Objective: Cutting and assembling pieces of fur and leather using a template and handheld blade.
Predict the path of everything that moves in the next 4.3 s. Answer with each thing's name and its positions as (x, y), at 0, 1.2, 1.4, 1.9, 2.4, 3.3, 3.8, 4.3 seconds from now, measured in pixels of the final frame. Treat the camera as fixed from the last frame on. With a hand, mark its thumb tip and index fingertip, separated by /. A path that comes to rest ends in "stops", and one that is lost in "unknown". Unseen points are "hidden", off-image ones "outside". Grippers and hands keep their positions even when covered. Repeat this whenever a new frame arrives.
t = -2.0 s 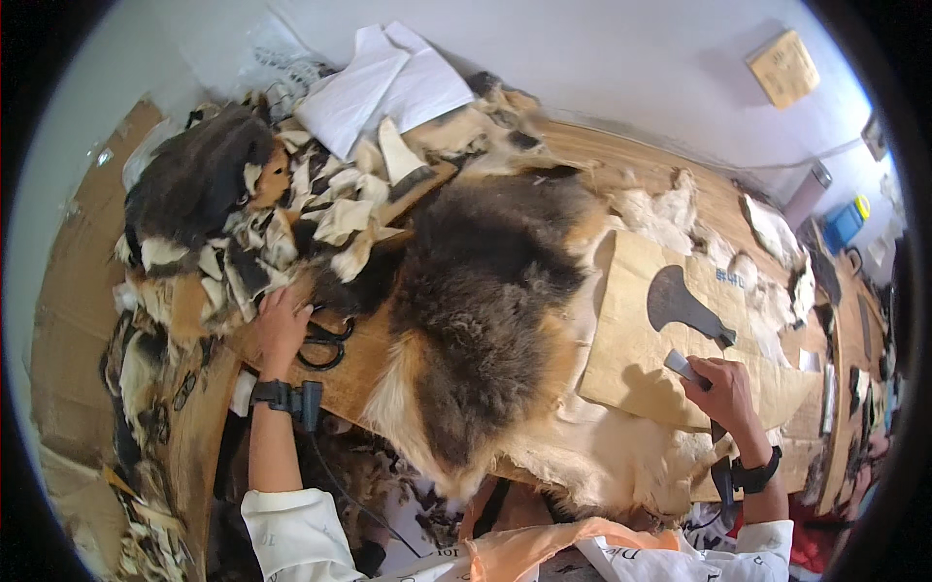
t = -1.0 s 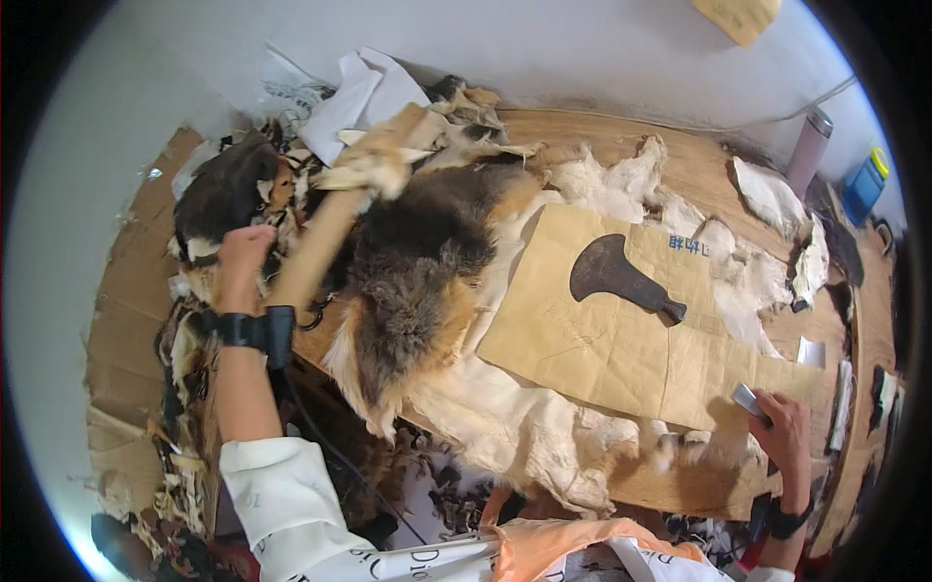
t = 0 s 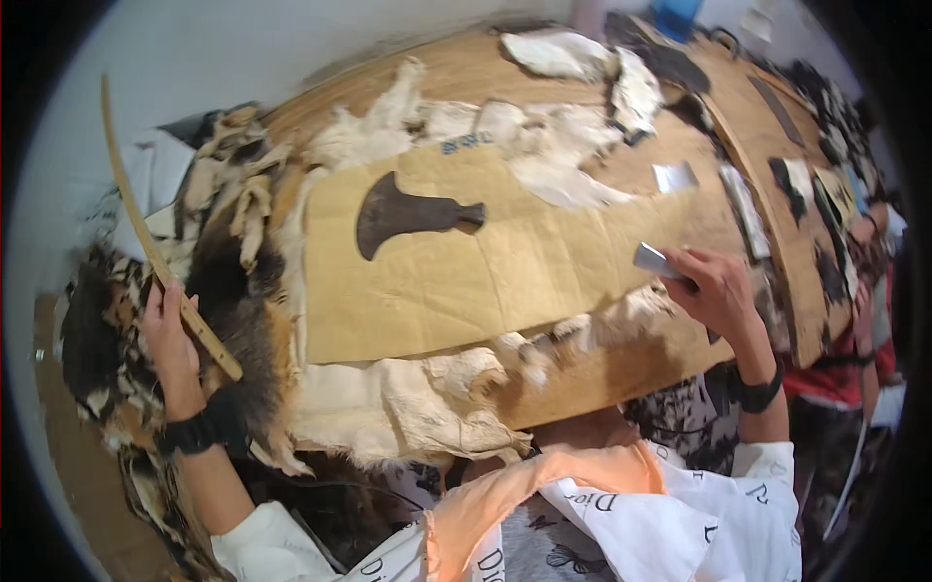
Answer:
silver-handled fur cutting blade: (670, 269) (599, 274) (701, 267) (696, 242) (577, 266) (580, 177) (580, 176) (661, 190)
long wooden ruler: (151, 255) (545, 273) (554, 270) (540, 275) (529, 280) (524, 169) (532, 170) (586, 188)
tan paper template: (466, 269) (466, 269) (466, 269) (466, 269) (466, 269) (446, 268) (457, 264) (472, 271)
left hand: (178, 286)/(176, 277) (477, 316)/(492, 271) (485, 317)/(498, 271) (488, 316)/(495, 275) (319, 338)/(309, 319) (332, 370)/(338, 341) (343, 376)/(348, 352) (327, 378)/(340, 356)
right hand: (672, 277)/(664, 254) (596, 268)/(593, 260) (678, 252)/(677, 248) (681, 236)/(680, 236) (575, 290)/(559, 251) (582, 192)/(563, 159) (581, 193)/(565, 161) (649, 199)/(651, 187)

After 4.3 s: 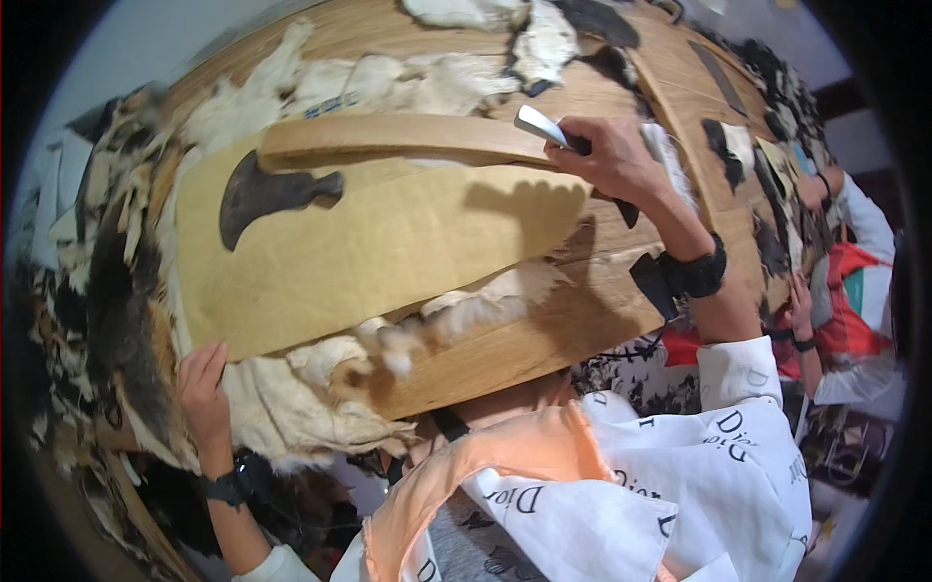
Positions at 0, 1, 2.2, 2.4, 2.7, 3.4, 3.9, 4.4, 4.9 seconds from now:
silver-handled fur cutting blade: (568, 141) (557, 267) (496, 163) (502, 155) (539, 111) (527, 119) (461, 103) (356, 257) (363, 277)
long wooden ruler: (473, 140) (480, 137) (466, 142) (466, 146) (507, 92) (450, 102) (428, 121) stops
tan paper template: (357, 240) (364, 246) (316, 237) stops
cream skin-side-up pelt: (320, 364) (320, 364) (320, 364) (320, 364) (320, 364) (320, 364) (320, 364) (300, 386) (297, 375)
left hand: (213, 371)/(221, 347) (214, 367)/(220, 345) (289, 249)/(274, 217) (304, 235)/(287, 187) (308, 236)/(304, 184) (295, 234)/(285, 185) (387, 355)/(360, 328) (389, 371)/(378, 353) (389, 360)/(383, 361)
right hand: (552, 151)/(556, 138) (554, 250)/(558, 248) (495, 183)/(481, 147) (502, 174)/(483, 136) (535, 129)/(523, 92) (525, 133)/(500, 93) (460, 105)/(441, 111) (339, 294)/(328, 305) (356, 319)/(342, 321)

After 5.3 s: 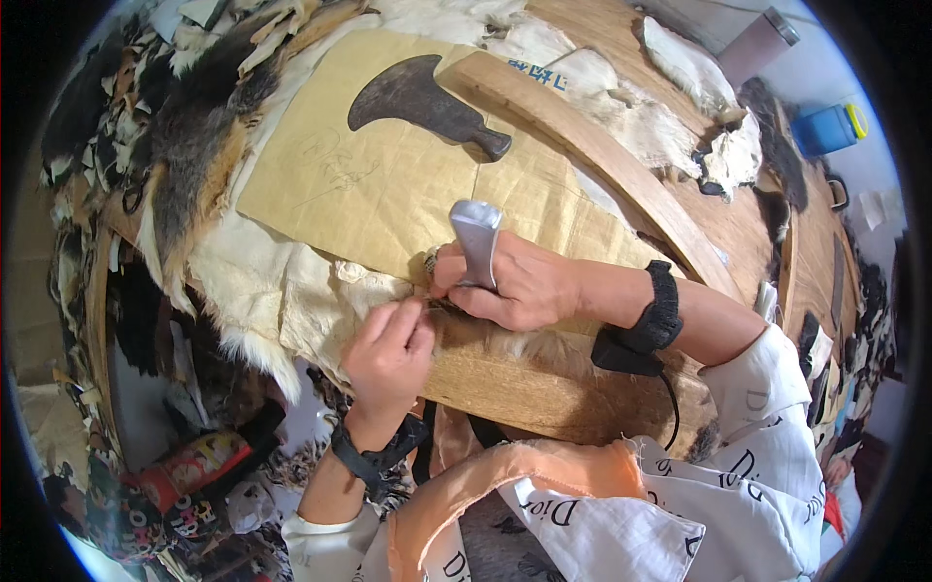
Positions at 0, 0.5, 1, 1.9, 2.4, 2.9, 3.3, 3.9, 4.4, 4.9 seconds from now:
silver-handled fur cutting blade: (478, 259) (484, 244) (432, 237) (342, 200) (331, 199) (301, 191) (288, 179) (298, 150) (296, 188) (286, 201)
cream skin-side-up pelt: (338, 284) (335, 287) (319, 286) (254, 262) (245, 257) (199, 168) (242, 129) (261, 104) (296, 113) (320, 113)
dark brown and tan fur piece: (201, 145) (201, 145) (201, 145) (201, 145) (212, 167) (204, 183) (212, 173) (188, 145) (205, 140) (206, 131)
left hand: (416, 319)/(418, 305) (421, 324)/(421, 312) (440, 324)/(440, 316) (280, 305)/(254, 293) (315, 295)/(311, 293) (178, 335)/(184, 316) (134, 325)/(142, 320) (234, 249)/(231, 187) (237, 229)/(255, 200) (246, 202)/(255, 199)
right hand: (456, 295)/(445, 286) (454, 285)/(438, 281) (412, 274)/(394, 265) (332, 240)/(325, 233) (312, 238)/(305, 231) (280, 222)/(273, 218) (261, 213)/(255, 211) (263, 179)/(264, 182) (272, 181)/(277, 175) (267, 192)/(272, 192)

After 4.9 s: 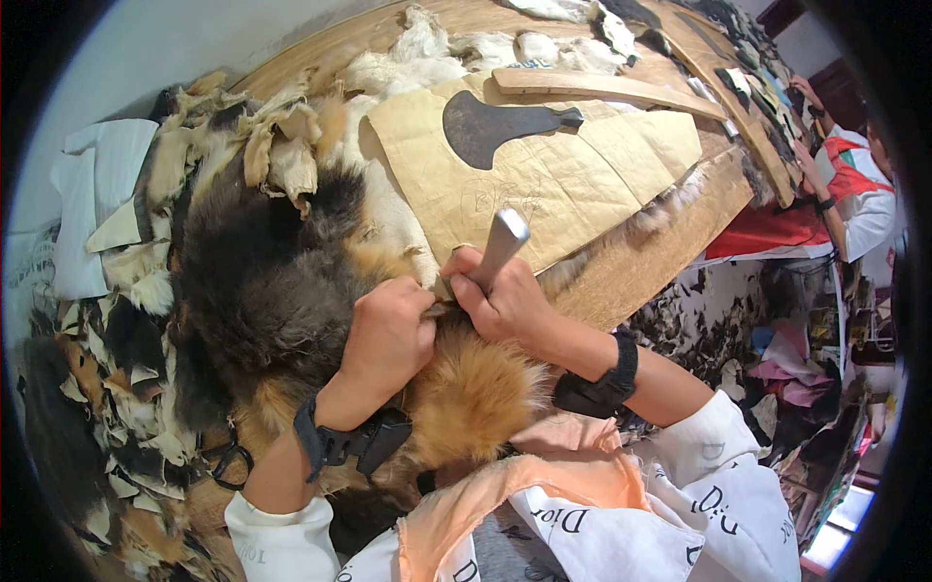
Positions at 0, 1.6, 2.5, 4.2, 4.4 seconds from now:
silver-handled fur cutting blade: (492, 260) (389, 98) (404, 86) (365, 58) (357, 43)
cream skin-side-up pelt: (390, 204) (462, 95) stops
dark brown and tan fur piece: (299, 298) (209, 246) (228, 176) (215, 169) (162, 180)
left hand: (427, 315)/(432, 305) (125, 260)/(127, 240) (105, 158)/(95, 146) (251, 176)/(265, 154) (180, 200)/(187, 168)
right hand: (461, 274)/(458, 274) (369, 110)/(369, 116) (382, 92)/(374, 102) (351, 76)/(356, 78) (382, 74)/(386, 75)

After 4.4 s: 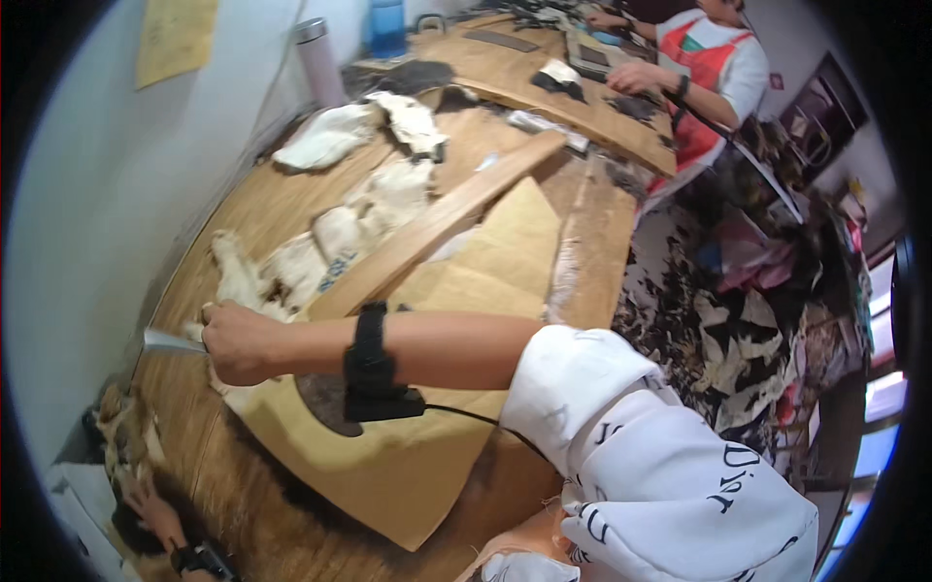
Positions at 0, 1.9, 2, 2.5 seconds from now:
silver-handled fur cutting blade: (186, 343) (455, 203) (441, 204) (271, 235)
tan paper template: (422, 371) (416, 356) (399, 368) (427, 321)
dark axe-shaped iron weight: (329, 402) (329, 402) (329, 402) (392, 357)
cream skin-side-up pelt: (320, 255) (320, 255) (307, 267) (319, 414)
dark brown and tan fur piece: (134, 495) (167, 515) stops
left hand: (158, 503)/(143, 472) (304, 477)/(310, 452) (309, 477)/(312, 451) (482, 432)/(471, 413)
right hand: (226, 361)/(230, 355) (449, 230)/(456, 216) (445, 228)/(448, 212) (288, 223)/(279, 228)

